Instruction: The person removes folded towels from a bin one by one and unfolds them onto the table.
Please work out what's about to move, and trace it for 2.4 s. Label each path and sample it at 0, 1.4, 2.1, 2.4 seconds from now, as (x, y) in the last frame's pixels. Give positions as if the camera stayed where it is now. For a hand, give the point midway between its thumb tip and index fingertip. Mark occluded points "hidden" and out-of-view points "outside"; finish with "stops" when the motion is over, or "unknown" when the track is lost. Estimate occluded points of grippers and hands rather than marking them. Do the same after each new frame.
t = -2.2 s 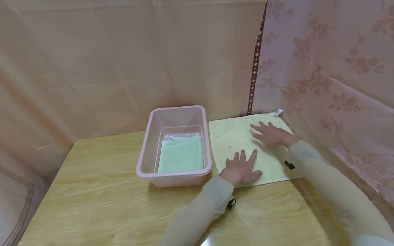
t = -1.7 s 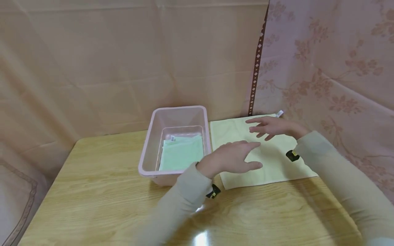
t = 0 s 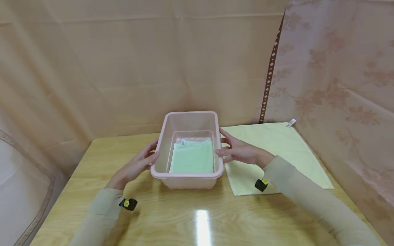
pink plastic bin: (189, 150) (181, 148) (167, 148) (158, 149)
mint green towel: (192, 157) (184, 155) (173, 155) (166, 156)
left hand: (160, 147) (155, 151) (142, 152) (133, 153)
right hand: (217, 139) (205, 139) (193, 140) (185, 140)

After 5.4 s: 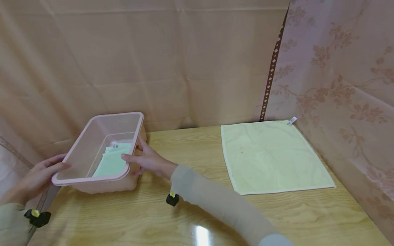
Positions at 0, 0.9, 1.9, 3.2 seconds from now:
left hand: (72, 159) (93, 113) (117, 124) (119, 134)

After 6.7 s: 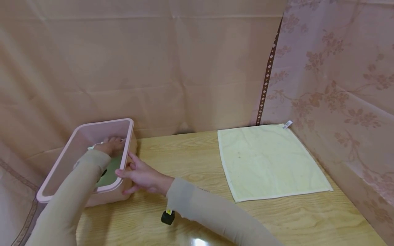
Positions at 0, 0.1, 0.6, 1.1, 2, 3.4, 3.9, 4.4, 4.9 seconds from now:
mint green towel: (105, 166) (105, 165) (105, 161) (105, 149) (100, 135) (92, 111) (112, 103) (139, 125) (154, 143)
left hand: (126, 146) (126, 144) (126, 138) (124, 127) (114, 113) (97, 82) (119, 74) (148, 97) (166, 117)
right hand: (120, 159) (120, 160) (119, 160) (118, 160) (115, 163) (118, 155) (151, 126) (163, 138) (169, 157)

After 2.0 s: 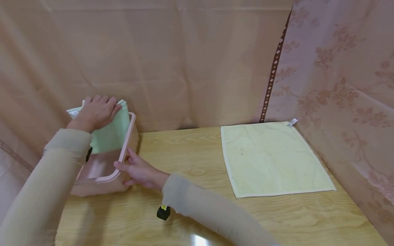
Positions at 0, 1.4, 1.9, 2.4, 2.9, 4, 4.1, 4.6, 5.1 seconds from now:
mint green towel: (103, 127) (96, 103) (116, 96) (141, 118) (156, 136) (159, 150) stops
left hand: (118, 106) (101, 75) (122, 68) (151, 91) (169, 111) (171, 126) stops
right hand: (118, 154) (121, 146) (153, 120) (165, 132) (171, 150) (176, 159) (176, 160) (175, 160) (177, 157)

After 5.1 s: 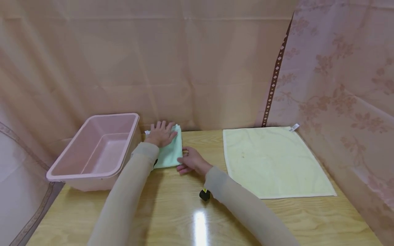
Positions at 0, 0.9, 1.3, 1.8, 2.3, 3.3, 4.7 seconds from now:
left hand: (177, 128) (162, 135) (162, 141) (163, 141) (163, 141) (162, 137) (168, 140)
right hand: (180, 154) (172, 153) (165, 161) (164, 161) (162, 158) (166, 152) (168, 152)

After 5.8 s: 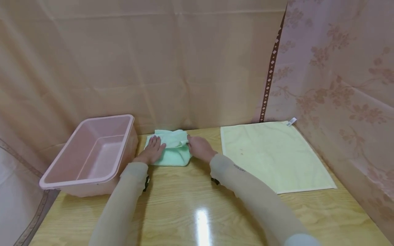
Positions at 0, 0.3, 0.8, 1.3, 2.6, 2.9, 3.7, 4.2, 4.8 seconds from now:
mint green towel: (169, 148) (173, 147) (174, 148) (174, 148) (178, 146) stops
right hand: (188, 141) (200, 146) (196, 141) (197, 140) (211, 144) (209, 140) unknown

